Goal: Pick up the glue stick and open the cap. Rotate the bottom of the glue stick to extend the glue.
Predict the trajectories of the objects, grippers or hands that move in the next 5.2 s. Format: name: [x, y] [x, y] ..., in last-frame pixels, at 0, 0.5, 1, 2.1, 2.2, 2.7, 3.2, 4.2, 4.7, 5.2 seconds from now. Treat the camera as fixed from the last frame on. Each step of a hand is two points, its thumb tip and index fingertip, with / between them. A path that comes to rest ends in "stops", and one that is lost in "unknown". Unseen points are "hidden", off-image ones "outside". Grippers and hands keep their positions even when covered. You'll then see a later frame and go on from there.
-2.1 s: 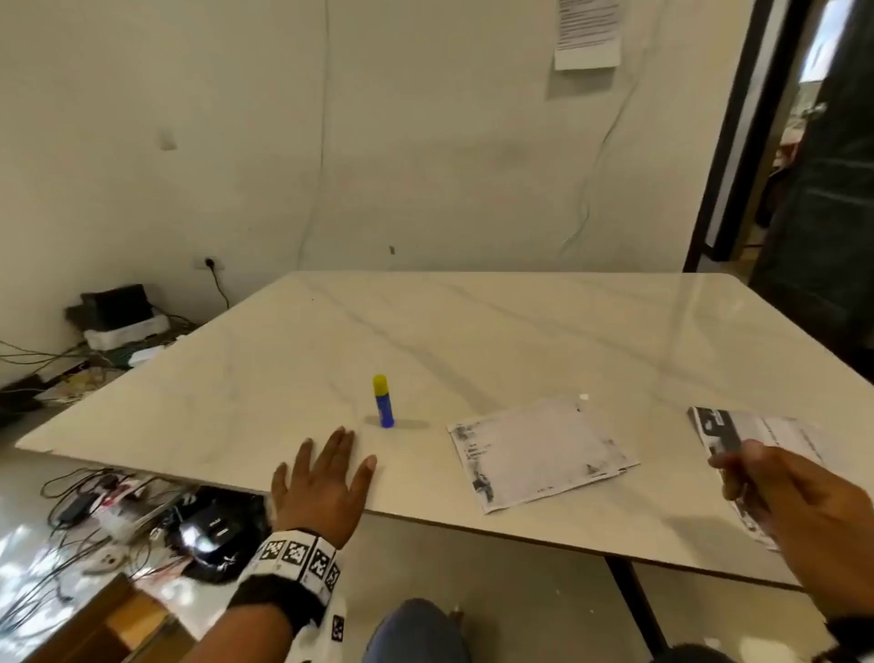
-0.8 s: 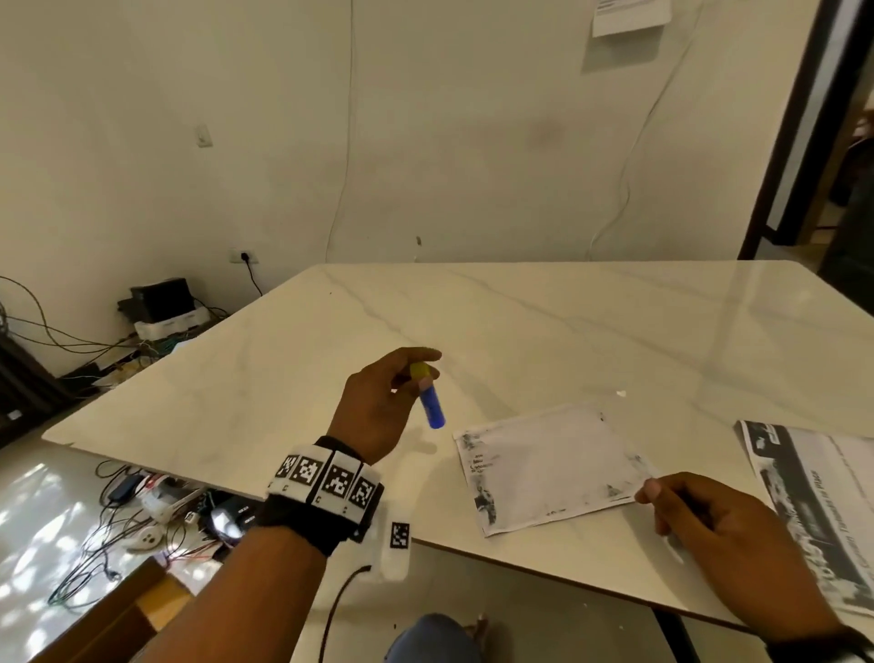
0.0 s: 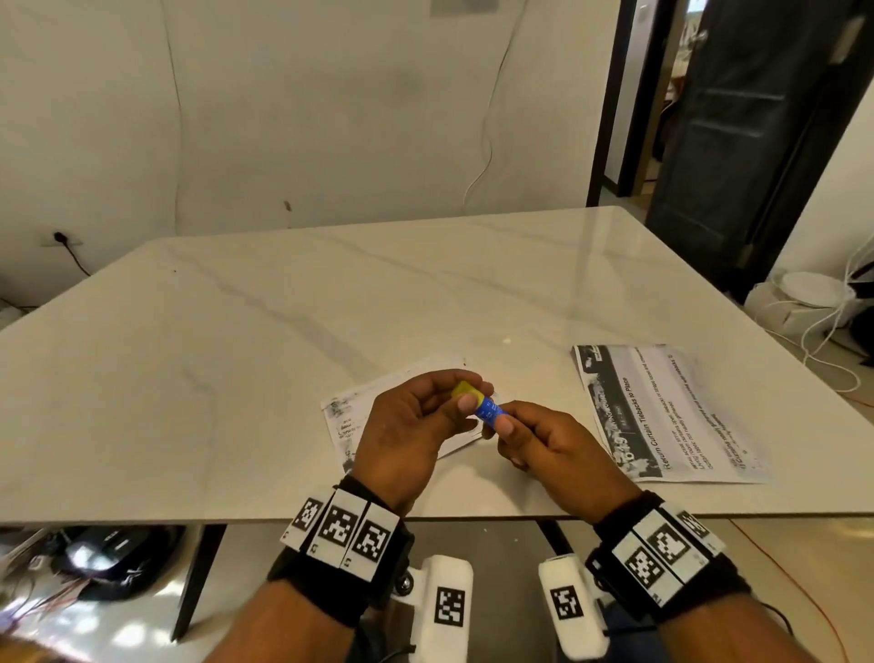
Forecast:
blue glue stick: [493, 414] [510, 410] [495, 407] [486, 415] [485, 424] [464, 426] stops
yellow glue stick cap: [466, 394] [320, 370] [208, 352] [217, 407] stops
left hand: [469, 395]/[476, 382] [383, 352]/[388, 350] [218, 357]/[214, 344] [481, 426]/[478, 411] [477, 421]/[474, 415] [459, 425]/[463, 419] stops
right hand: [497, 418]/[483, 435] [505, 416]/[495, 420] [508, 418]/[488, 405] [483, 431]/[478, 414] [475, 445]/[481, 418] [481, 449]/[490, 431] [491, 414]/[484, 441] [480, 434]/[486, 431] [487, 426]/[491, 443] [496, 421]/[499, 458]

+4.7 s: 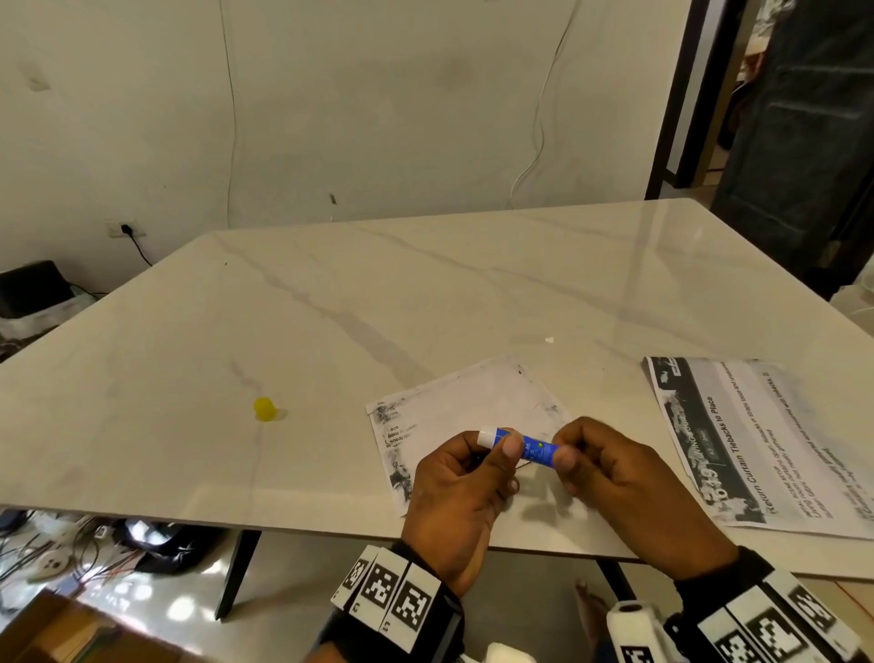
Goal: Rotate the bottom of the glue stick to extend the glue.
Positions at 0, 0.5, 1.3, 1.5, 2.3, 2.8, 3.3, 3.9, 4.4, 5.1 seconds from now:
right hand: [556, 453]/[555, 468] [567, 447]/[563, 485] [541, 479]/[552, 450] [549, 467]/[559, 467] [572, 451]/[551, 476] [550, 466]/[555, 477] [544, 484]/[557, 463] [538, 484]/[552, 459] [556, 461]/[553, 478] [539, 487]/[551, 462]

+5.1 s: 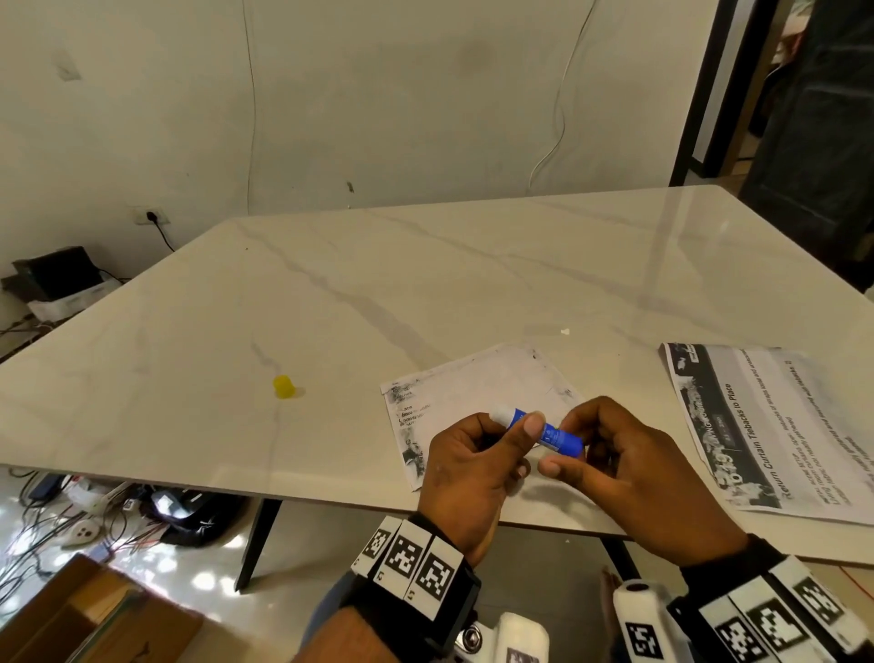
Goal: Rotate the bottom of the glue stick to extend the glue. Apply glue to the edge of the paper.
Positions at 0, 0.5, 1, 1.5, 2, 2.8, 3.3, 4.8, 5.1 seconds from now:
blue glue stick: [539, 431] [540, 430] [550, 421] [586, 380] [625, 392] [588, 413] [560, 346] [572, 421] [528, 437]
left hand: [538, 423]/[536, 431] [537, 420]/[537, 431] [550, 428]/[535, 415] [476, 393]/[492, 384] [522, 471]/[526, 421] [540, 508]/[536, 433] [535, 510]/[536, 437] [538, 511]/[534, 428] [540, 514]/[527, 446]
right hand: [551, 464]/[563, 441] [582, 432]/[569, 467] [570, 429]/[569, 452] [615, 399]/[590, 411] [645, 393]/[634, 373] [579, 405]/[586, 410] [552, 336]/[569, 343] [559, 421]/[575, 424] [516, 432]/[527, 447]

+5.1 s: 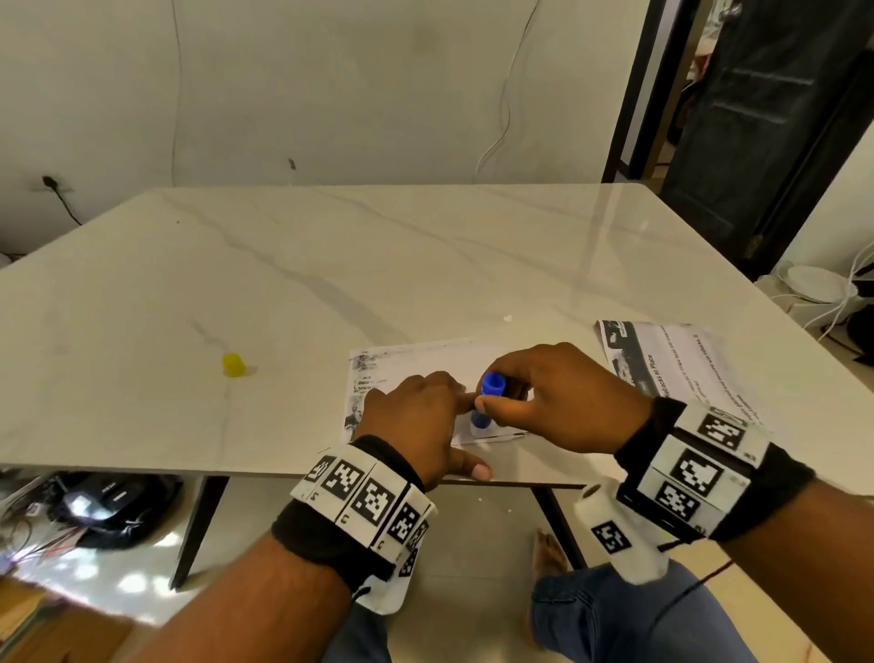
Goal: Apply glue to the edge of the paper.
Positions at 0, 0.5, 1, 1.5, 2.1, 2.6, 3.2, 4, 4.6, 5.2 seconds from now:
blue glue stick: [486, 402] [540, 384] [581, 335] [502, 392] [496, 363] [510, 378] [535, 399] [606, 390] [607, 392] [550, 330]
white paper with smudged edges: [440, 391] [445, 392] [437, 430] [443, 428] [455, 429] [458, 424] [461, 423] [478, 420] [455, 413] [463, 411]
left hand: [495, 473]/[482, 414] [454, 392]/[473, 357] [426, 414]/[462, 389] [466, 467]/[466, 380] [497, 451]/[465, 378] [504, 445]/[463, 374] [506, 443]/[459, 374] [530, 410]/[449, 405] [498, 461]/[511, 392] [516, 444]/[507, 385]
right hand: [475, 397]/[485, 412] [529, 380]/[538, 385] [580, 324]/[575, 329] [493, 388]/[501, 393] [483, 357]/[500, 361] [495, 371]/[516, 381] [520, 391]/[534, 402] [619, 377]/[601, 385] [619, 385]/[603, 376] [555, 320]/[546, 322]

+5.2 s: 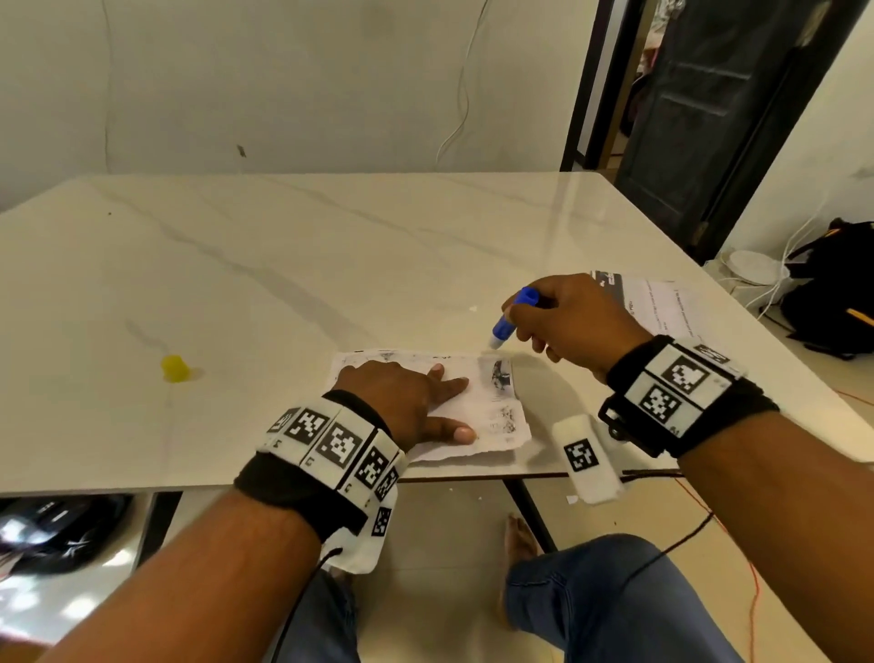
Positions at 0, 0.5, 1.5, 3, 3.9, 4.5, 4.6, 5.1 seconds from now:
blue glue stick: [511, 319] [505, 338] [505, 340] [511, 394] [576, 390] [480, 400] [477, 383] [456, 322]
white paper with smudged edges: [426, 405] [421, 408] [420, 409] [422, 411] [410, 442] [419, 432] stops
left hand: [480, 436]/[470, 376] [444, 401]/[468, 374] [437, 400]/[469, 374] [426, 399]/[470, 373] [452, 417]/[385, 385] [429, 493]/[437, 378] [432, 494]/[436, 380] [439, 495]/[435, 380]
right hand: [516, 308]/[507, 311] [503, 333]/[503, 338] [501, 333]/[503, 342] [500, 384]/[506, 401] [586, 378]/[568, 374] [469, 405]/[485, 412] [467, 385]/[482, 394] [447, 319]/[461, 328]

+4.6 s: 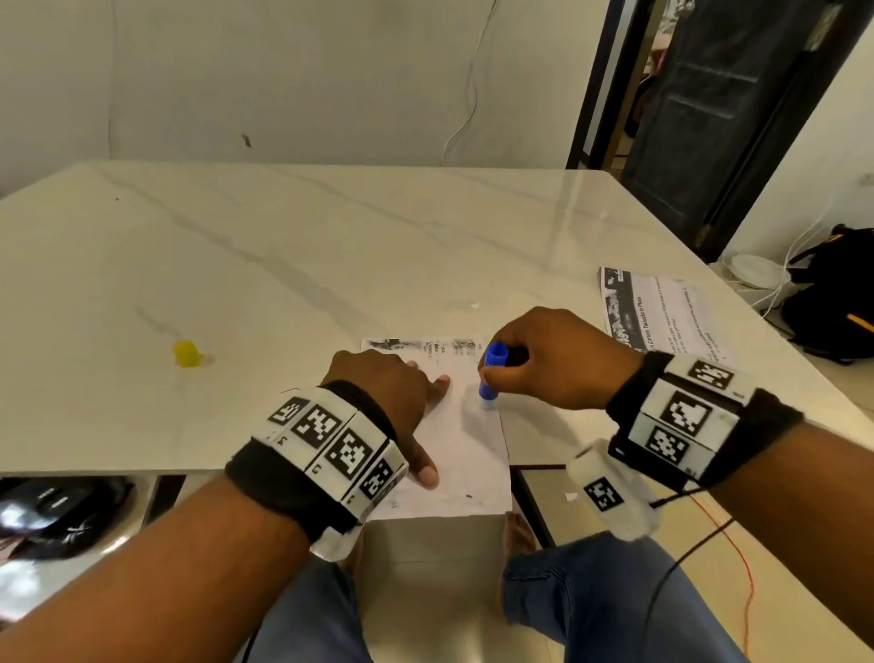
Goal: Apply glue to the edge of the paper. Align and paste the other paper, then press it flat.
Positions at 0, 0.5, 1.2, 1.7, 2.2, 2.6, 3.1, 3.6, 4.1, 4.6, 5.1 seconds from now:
blue glue stick: [492, 373] [470, 314] [501, 422] [528, 351] [548, 336] [550, 335] [442, 311] [244, 344] stops
white paper with smudged edges: [432, 421] [431, 421] [433, 420] [437, 407] [433, 401] stops
left hand: [445, 482]/[449, 371] [452, 484]/[447, 371] [446, 406]/[450, 370] [444, 385]/[437, 365] [416, 374]/[408, 350] [538, 351]/[525, 309] [457, 314]/[451, 299] [254, 345]/[238, 336] [256, 355]/[234, 342] [324, 388]/[308, 343] [355, 409]/[336, 378]
right hand: [482, 376]/[496, 384] [461, 311]/[474, 320] [487, 421]/[511, 423] [547, 355]/[532, 341] [564, 356]/[555, 333] [572, 350]/[559, 328] [588, 363]/[553, 327] [582, 362]/[546, 338] [584, 365]/[544, 343] [559, 363]/[546, 350] [637, 366]/[643, 335]

